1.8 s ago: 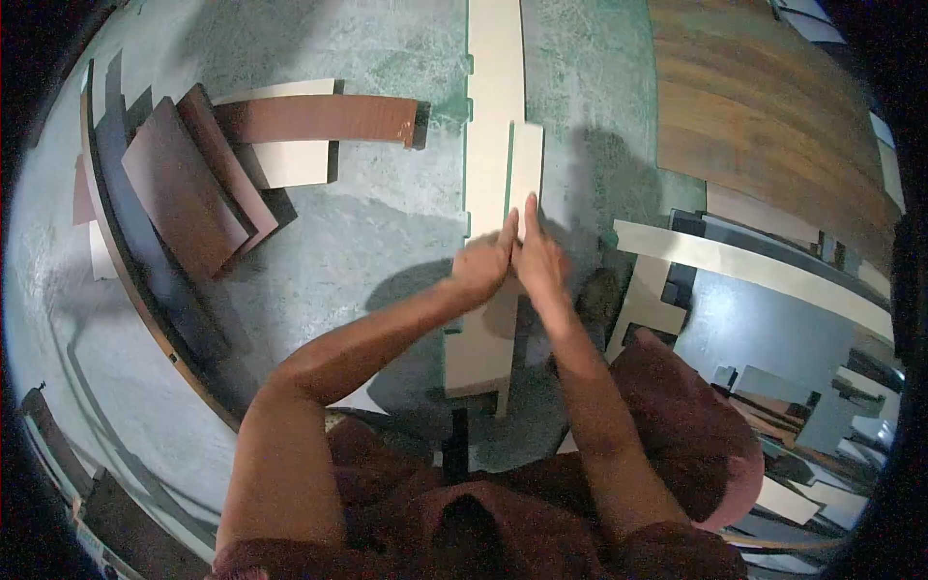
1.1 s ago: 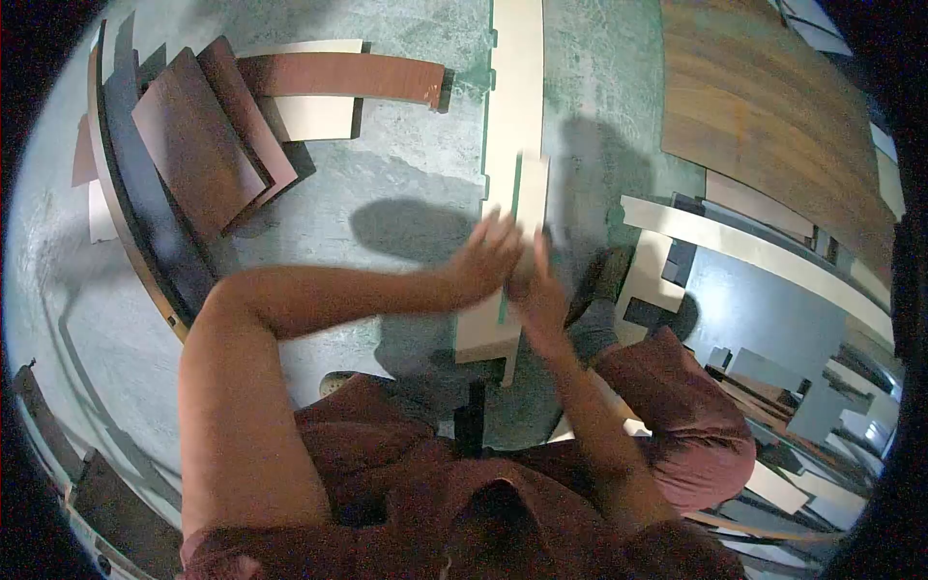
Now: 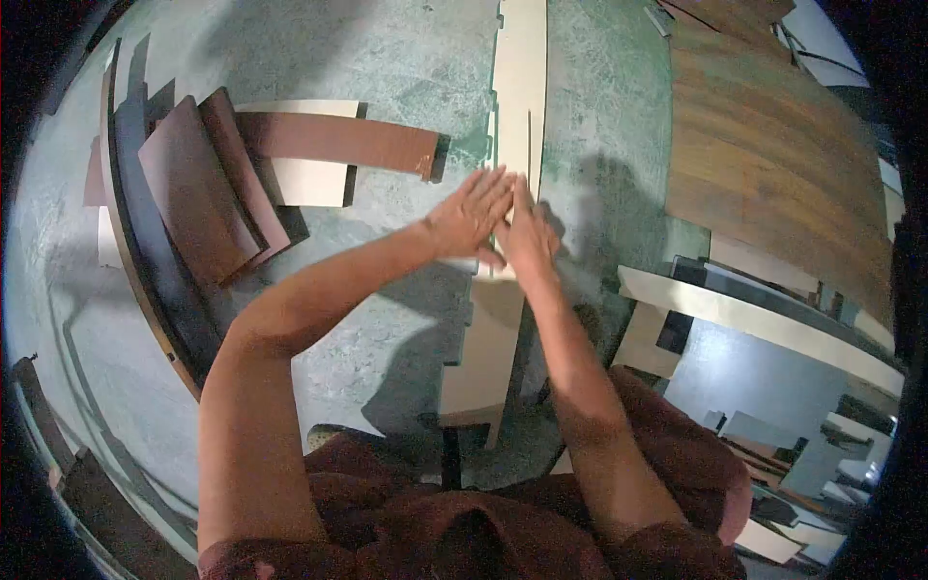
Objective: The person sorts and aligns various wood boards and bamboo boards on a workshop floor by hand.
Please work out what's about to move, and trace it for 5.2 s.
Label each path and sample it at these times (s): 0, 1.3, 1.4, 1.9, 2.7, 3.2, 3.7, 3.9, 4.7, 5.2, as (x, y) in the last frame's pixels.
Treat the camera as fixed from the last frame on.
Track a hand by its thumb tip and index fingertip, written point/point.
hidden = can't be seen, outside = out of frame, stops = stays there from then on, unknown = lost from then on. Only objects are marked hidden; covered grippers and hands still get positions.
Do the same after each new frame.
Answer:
short cream board with green edge: (512, 177) (527, 203) (531, 161) (538, 10) outside (515, 87) (505, 86) (510, 42) outside outside
left hand: (499, 261)/(515, 189) (507, 268)/(523, 221) (524, 231)/(532, 174) (561, 72)/(548, 37) (562, 18)/outside (552, 162)/(542, 130) (535, 161)/(523, 136) (535, 108)/(520, 89) outside outside
right hand: (496, 214)/(525, 175) (514, 246)/(535, 206) (520, 201)/(540, 162) (536, 24)/(552, 5) outside (518, 106)/(545, 67) (503, 110)/(532, 67) (512, 62)/(534, 30) outside outside

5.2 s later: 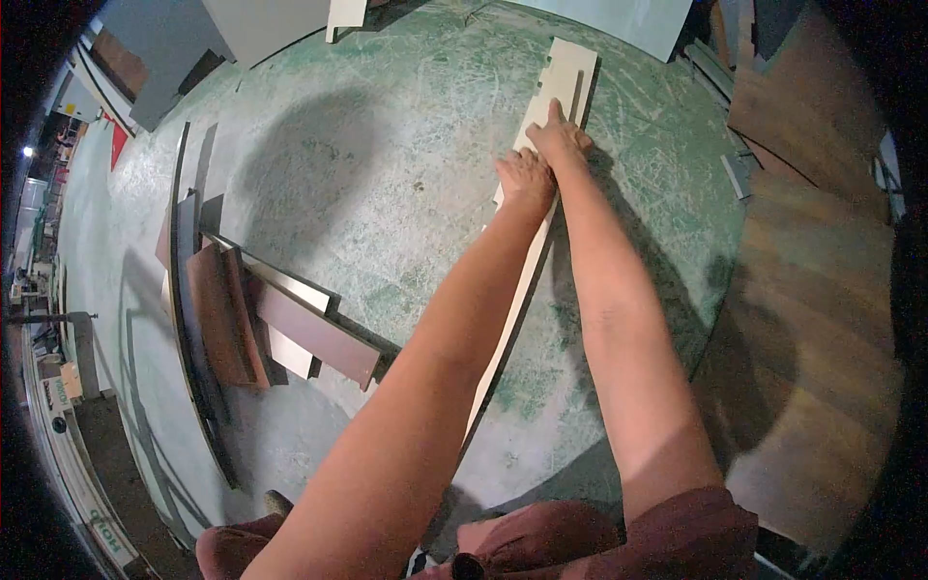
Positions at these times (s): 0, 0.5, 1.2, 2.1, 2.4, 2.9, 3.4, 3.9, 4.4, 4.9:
short cream board with green edge: (552, 113) (523, 242) (329, 454) (331, 452) (335, 445) (324, 445) stops
long notched cream board: (526, 261) (526, 261) (420, 444) (447, 422) (436, 448) (426, 443) (414, 432) (428, 391) outside hidden
left hand: (542, 175)/(536, 159) (493, 346)/(489, 325) (273, 514)/(279, 467) (279, 505)/(279, 467) (284, 497)/(277, 459) (353, 555)/(353, 512) (333, 557)/(334, 528) (335, 554)/(331, 528) outside (361, 566)/(348, 494)
right hand: (532, 127)/(561, 101) (489, 292)/(524, 251) (385, 473)/(405, 459) (408, 437)/(466, 427) (393, 469)/(457, 442) (374, 476)/(449, 441) (378, 472)/(423, 429) (448, 427)/(426, 407) unknown

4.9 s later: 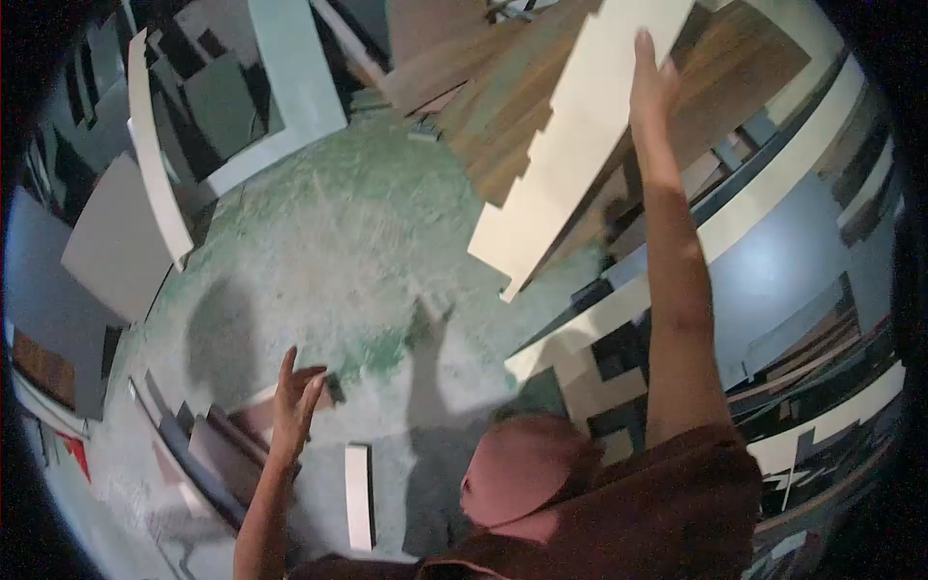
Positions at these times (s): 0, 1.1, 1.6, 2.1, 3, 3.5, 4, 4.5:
short cream board with green edge: (358, 496) (358, 496) (358, 496) (358, 496) (358, 496) (358, 496) (358, 496) (334, 469)
long notched cream board: (602, 94) (700, 134) (656, 184) (573, 242) stops
brown wood-grain rectangular board: (225, 457) (225, 457) (225, 457) (232, 469) (227, 460) (254, 403) (373, 343) (365, 347)
left hand: (321, 381)/(293, 348) (285, 348)/(266, 331) (248, 464)/(231, 445) (266, 514)/(256, 527) (259, 473)/(231, 489) (274, 433)/(255, 427) (383, 410)/(333, 415) (338, 461)/(321, 466)
right hand: (643, 35)/(639, 47) (695, 133)/(701, 165) (674, 146)/(695, 157) (601, 71)/(618, 57) (411, 486)/(398, 478) (343, 399)/(349, 391) (364, 324)/(369, 323) (369, 324)/(367, 315)

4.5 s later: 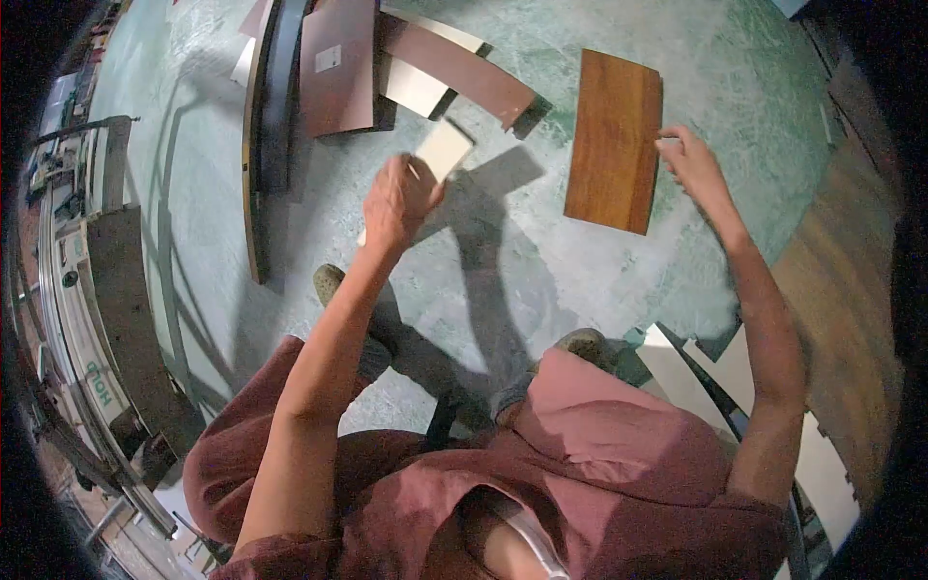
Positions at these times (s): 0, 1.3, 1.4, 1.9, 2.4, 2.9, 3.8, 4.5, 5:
short cream board with green edge: (420, 174) (604, 212) (605, 212) (612, 192) (610, 181) (625, 124) (640, 78) (645, 99) (639, 129)
brown wood-grain rectangular board: (615, 141) (642, 80) stops
left hand: (441, 186)/(415, 168) (588, 268)/(589, 224) (587, 271)/(588, 227) (595, 262)/(595, 221) (597, 249)/(598, 206) (621, 196)/(613, 145) (644, 125)/(631, 83) (647, 159)/(635, 111) (628, 195)/(627, 142)
right hand: (662, 144)/(667, 134) (594, 278)/(625, 231) (595, 280)/(628, 234) (598, 270)/(626, 227) (607, 247)/(630, 215) (630, 193)/(645, 162) (650, 124)/(660, 100) (655, 154)/(666, 126) (639, 191)/(655, 159)

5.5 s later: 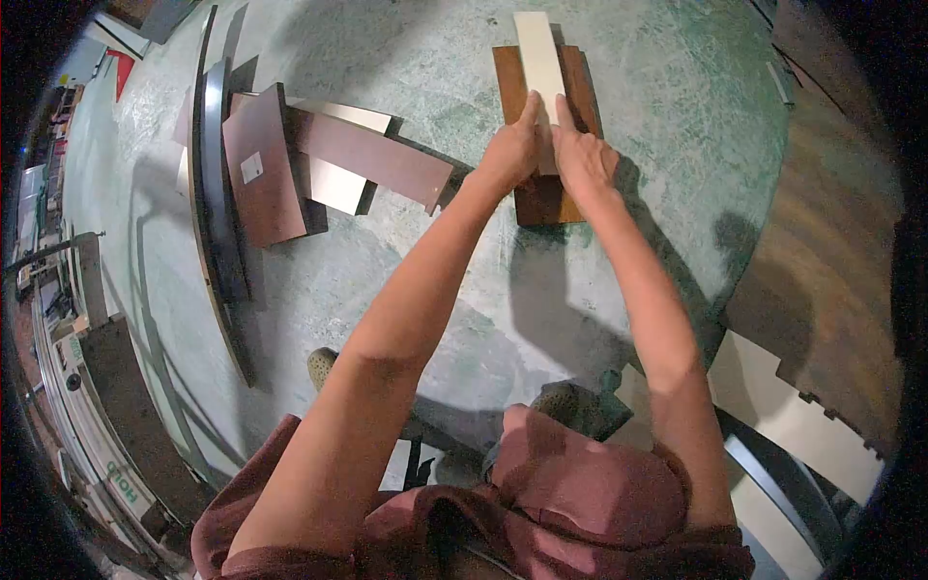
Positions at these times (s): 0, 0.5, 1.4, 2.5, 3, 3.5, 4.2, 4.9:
short cream board with green edge: (544, 83) (522, 131) (562, 86) (529, 101) (534, 103) (562, 155) (593, 139) (533, 75)
left hand: (538, 133)/(528, 90) (517, 199)/(505, 151) (560, 138)/(548, 94) (526, 155)/(513, 110) (537, 162)/(517, 114) (554, 238)/(545, 183) (577, 202)/(576, 152) (530, 125)/(517, 86)
right hand: (555, 133)/(565, 100) (538, 191)/(547, 155) (580, 138)/(584, 106) (547, 148)/(550, 114) (558, 154)/(558, 120) (585, 233)/(584, 191) (601, 196)/(612, 161) (558, 124)/(555, 90)

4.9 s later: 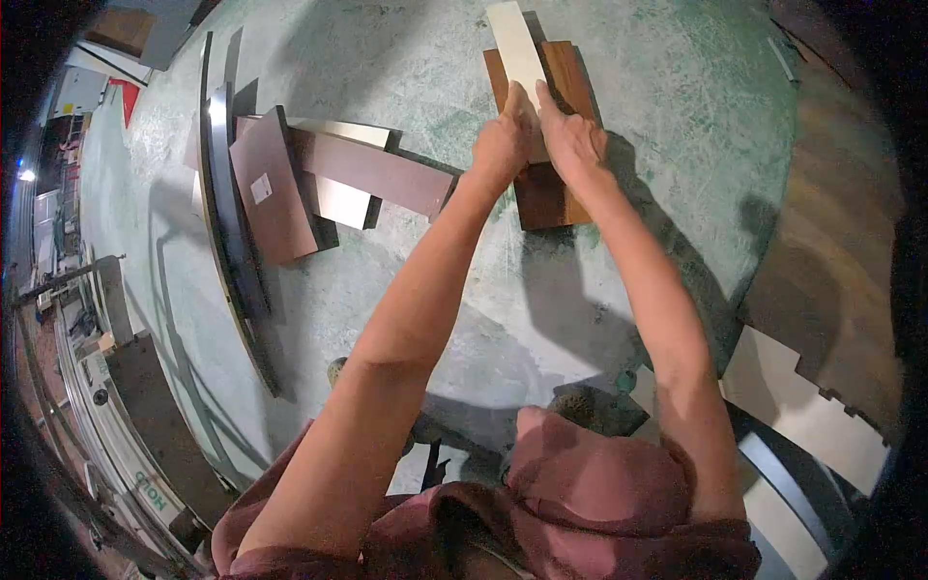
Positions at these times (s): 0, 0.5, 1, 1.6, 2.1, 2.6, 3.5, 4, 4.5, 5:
short cream board with green edge: (523, 72) (517, 149) (553, 75) (555, 167) (497, 199) (495, 176) (514, 163) (548, 149) (450, 178) (162, 145)
brown wood-grain rectangular board: (551, 128) (551, 128) (551, 128) (551, 128) (551, 128) (551, 127) (648, 490) (618, 562) hidden hidden
left hand: (525, 125)/(509, 86) (517, 219)/(501, 177) (557, 133)/(538, 86) (545, 248)/(533, 197) (518, 263)/(465, 232) (534, 236)/(496, 219) (520, 165)/(515, 141) (570, 139)/(571, 133) (479, 203)/(438, 174) (132, 168)/(190, 132)
right hand: (554, 121)/(548, 86) (544, 220)/(542, 179) (570, 124)/(573, 93) (574, 243)/(578, 199) (554, 227)/(565, 196) (580, 149)/(600, 151) (603, 504)/(622, 494) outside (660, 495)/(663, 492) (333, 282)/(349, 265)

